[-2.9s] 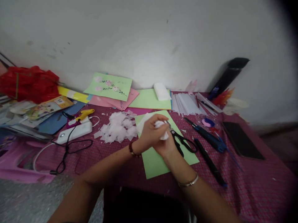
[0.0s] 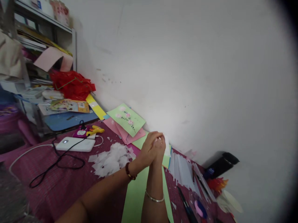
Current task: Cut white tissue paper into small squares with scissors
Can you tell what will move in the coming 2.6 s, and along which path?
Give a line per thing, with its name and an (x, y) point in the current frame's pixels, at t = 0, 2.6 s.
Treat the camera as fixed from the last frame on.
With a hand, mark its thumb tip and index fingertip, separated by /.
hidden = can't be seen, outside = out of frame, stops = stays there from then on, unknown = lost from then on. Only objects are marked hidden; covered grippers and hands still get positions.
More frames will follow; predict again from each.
left hand: (157, 140)/(162, 137) (107, 213)/(113, 208)

